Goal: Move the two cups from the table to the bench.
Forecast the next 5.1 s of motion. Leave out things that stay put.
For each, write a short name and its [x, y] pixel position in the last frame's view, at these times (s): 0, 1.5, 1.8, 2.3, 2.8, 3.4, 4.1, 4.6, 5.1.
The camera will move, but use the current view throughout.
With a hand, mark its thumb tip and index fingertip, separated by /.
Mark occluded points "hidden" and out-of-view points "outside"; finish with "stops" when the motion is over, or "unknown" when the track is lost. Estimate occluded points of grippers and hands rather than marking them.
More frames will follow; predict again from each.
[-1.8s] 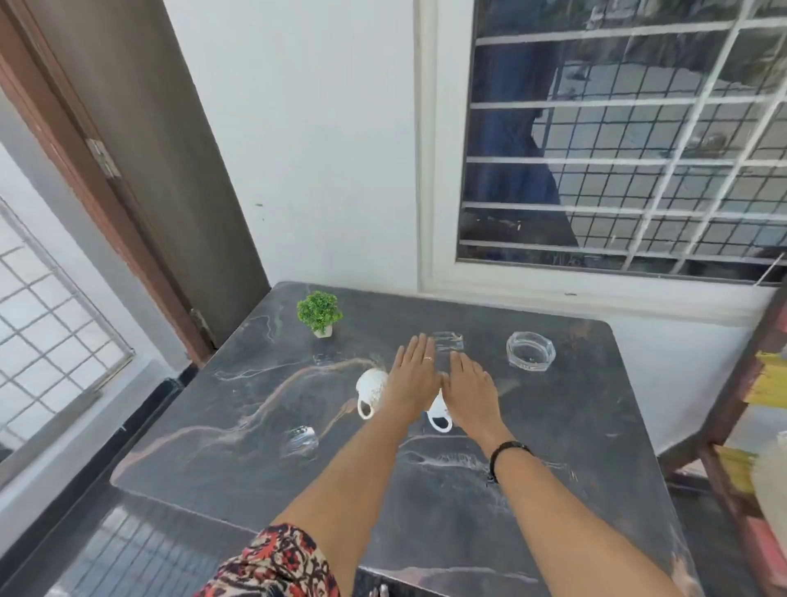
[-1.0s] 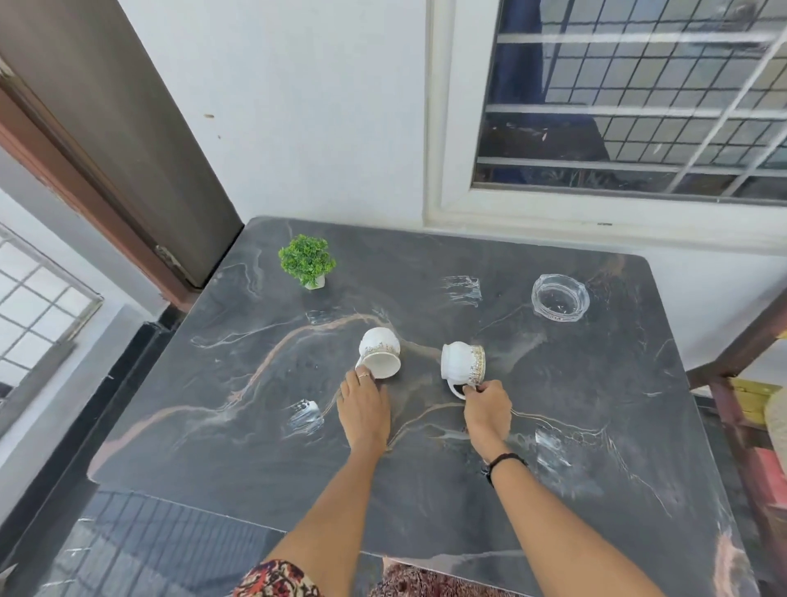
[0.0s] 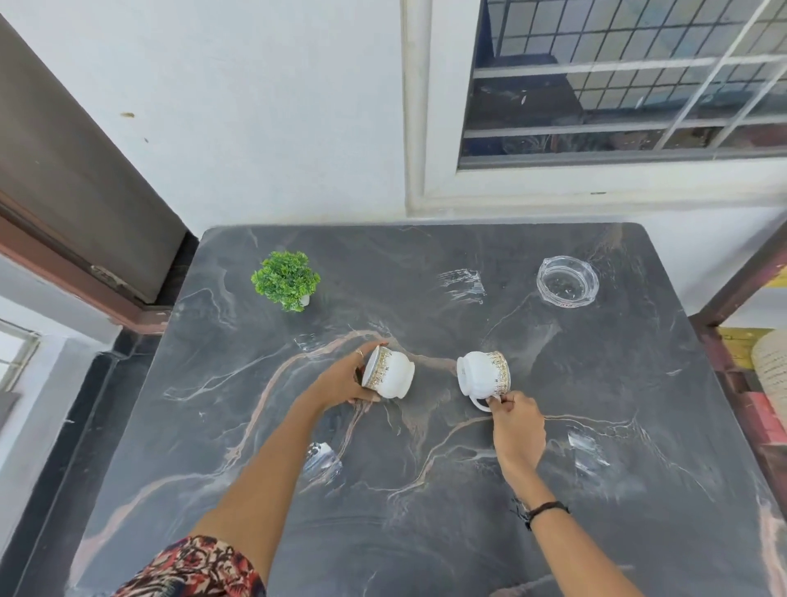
white cup with gold trim: [389, 373] [424, 363] [551, 414] outside outside outside outside stops
white cup with gold trim: [483, 375] [497, 402] [633, 462] outside outside outside outside stops
left hand: [379, 399]/[388, 343] [421, 370]/[420, 397] [539, 429]/[537, 455] outside outside outside outside outside outside
right hand: [494, 396]/[497, 401] [507, 407]/[509, 425] [643, 472]/[663, 503] outside outside outside outside outside outside

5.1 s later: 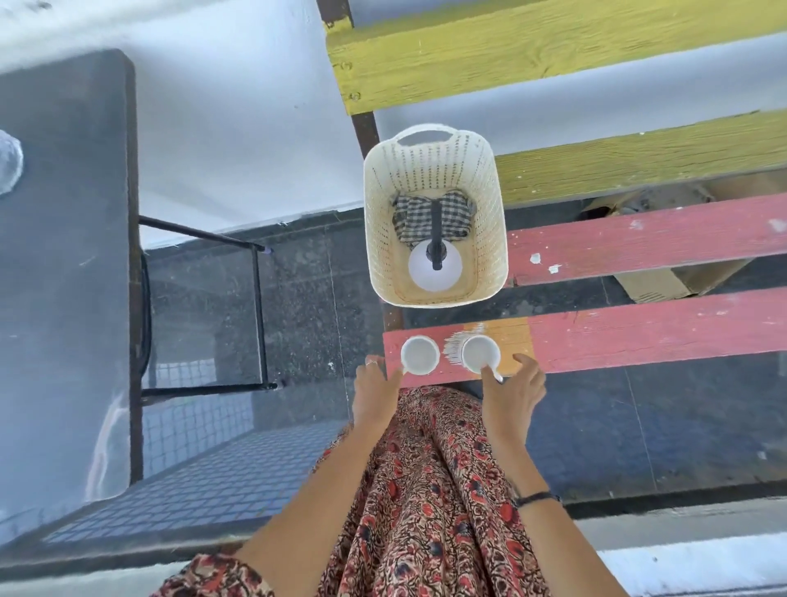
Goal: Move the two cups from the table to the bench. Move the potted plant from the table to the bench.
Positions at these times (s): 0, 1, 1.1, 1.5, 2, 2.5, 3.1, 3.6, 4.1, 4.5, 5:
small green potted plant: outside outside outside outside outside outside outside outside [107, 590] [382, 448] [584, 355]
left hand: [407, 364]/[388, 365] outside outside outside outside outside outside outside [141, 572]/[159, 513] [368, 464]/[381, 409] [562, 377]/[555, 353]
right hand: [484, 366]/[513, 355] outside outside outside outside outside outside outside outside [392, 494]/[386, 461] [591, 388]/[592, 363]

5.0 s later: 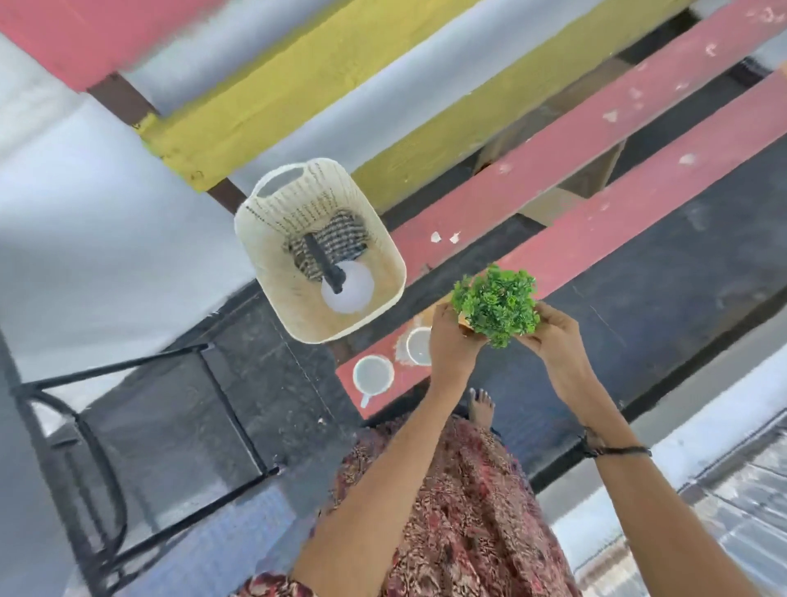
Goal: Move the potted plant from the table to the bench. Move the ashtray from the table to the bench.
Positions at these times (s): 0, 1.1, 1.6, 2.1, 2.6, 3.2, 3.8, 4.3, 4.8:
small green potted plant: [497, 305] [481, 308] stops
clear glass ashtray: outside outside outside outside outside outside outside [169, 480] [395, 245]
left hand: [491, 333]/[476, 315] [476, 345]/[463, 326] [363, 427]/[370, 425] outside outside outside outside [96, 564]/[88, 512] [368, 298]/[356, 277]
right hand: [520, 330]/[506, 309] [519, 319]/[515, 298] [372, 387]/[372, 412] outside outside outside outside [187, 482]/[187, 449] [414, 237]/[410, 224]

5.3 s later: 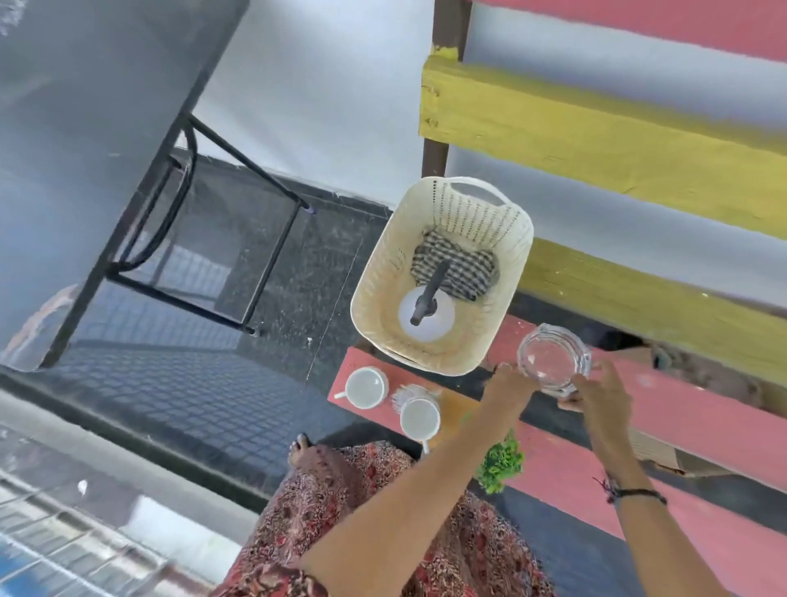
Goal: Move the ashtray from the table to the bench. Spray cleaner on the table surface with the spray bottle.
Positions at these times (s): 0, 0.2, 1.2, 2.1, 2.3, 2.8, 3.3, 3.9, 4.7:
white spray bottle with black nozzle: [427, 309] [427, 309] [427, 309] [396, 316] [271, 347] outside outside outside outside
left hand: [534, 381]/[520, 372] [513, 374]/[507, 372] [411, 346]/[411, 328] [344, 376]/[331, 326] [256, 395]/[235, 339] outside outside outside outside
right hand: [570, 375]/[582, 365] [555, 371]/[564, 361] [461, 327]/[462, 300] [363, 288]/[381, 288] [204, 249]/[238, 304] outside outside outside outside

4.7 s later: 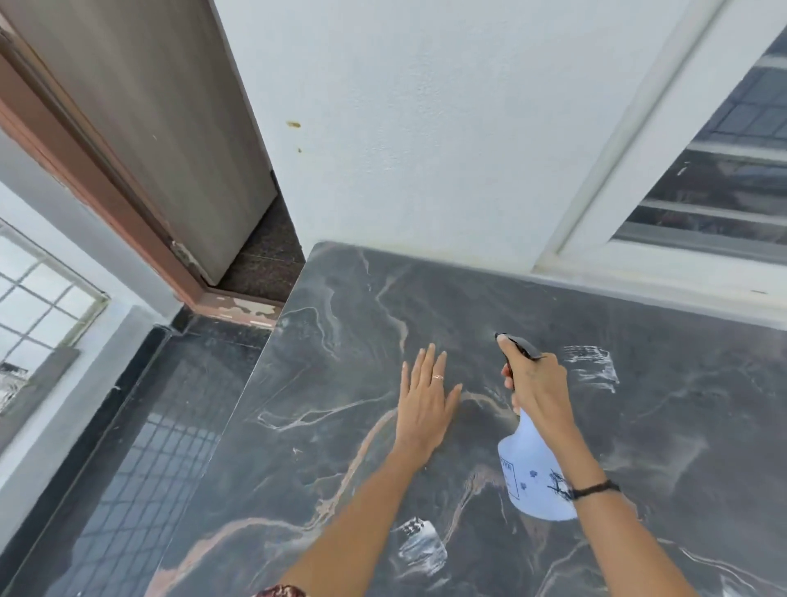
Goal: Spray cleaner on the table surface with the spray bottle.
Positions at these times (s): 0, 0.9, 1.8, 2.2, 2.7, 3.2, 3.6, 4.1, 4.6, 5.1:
white spray bottle with black nozzle: [535, 453] outside outside outside outside outside outside outside outside outside
left hand: [456, 380]/[442, 365] [662, 467]/[629, 440] [622, 513]/[580, 487] [528, 497]/[493, 469] [397, 484]/[372, 458] [275, 518]/[234, 493] [316, 582]/[271, 544] outside outside outside
right hand: [500, 335]/[501, 375] outside [780, 523]/[748, 562] [623, 478]/[629, 522] [460, 469]/[475, 507] [309, 508]/[336, 543] [354, 584]/outside outside outside outside

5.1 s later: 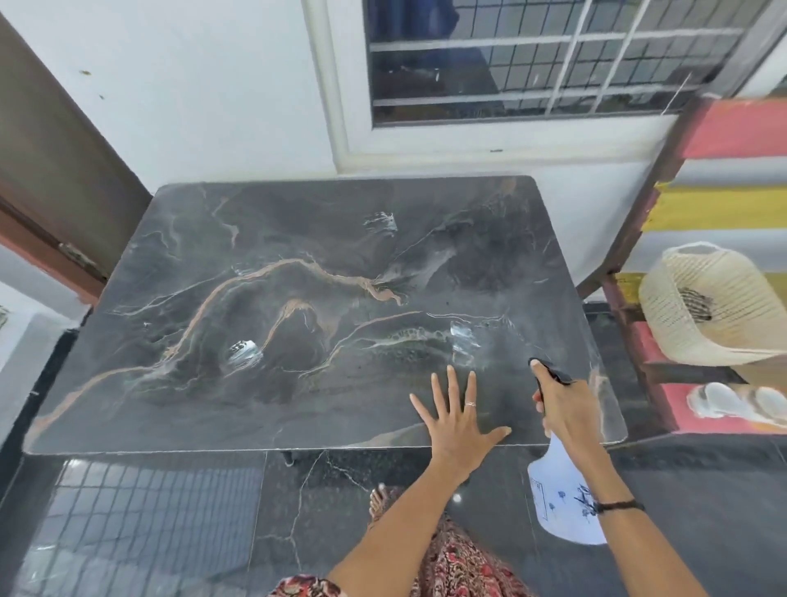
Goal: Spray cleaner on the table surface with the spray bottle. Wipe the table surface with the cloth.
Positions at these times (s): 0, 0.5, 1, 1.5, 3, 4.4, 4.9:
white spray bottle with black nozzle: [566, 480] [593, 396] [718, 302] [755, 279] [727, 313] hidden hidden
checkered cloth: [696, 304] [696, 304] [696, 304] [696, 304] [677, 316] [420, 328] [292, 295]
left hand: [501, 409]/[457, 363] [556, 391]/[531, 353] [640, 342]/[615, 296] [721, 326]/[685, 282] [709, 345]/[685, 288] [382, 366]/[339, 325] [252, 323]/[240, 283]
right hand: [533, 360]/[535, 401] [560, 302]/[560, 336] [698, 231]/[693, 260] [754, 256]/[757, 282] [688, 312]/[692, 305] [428, 308]/[410, 305] [268, 260]/[263, 270]

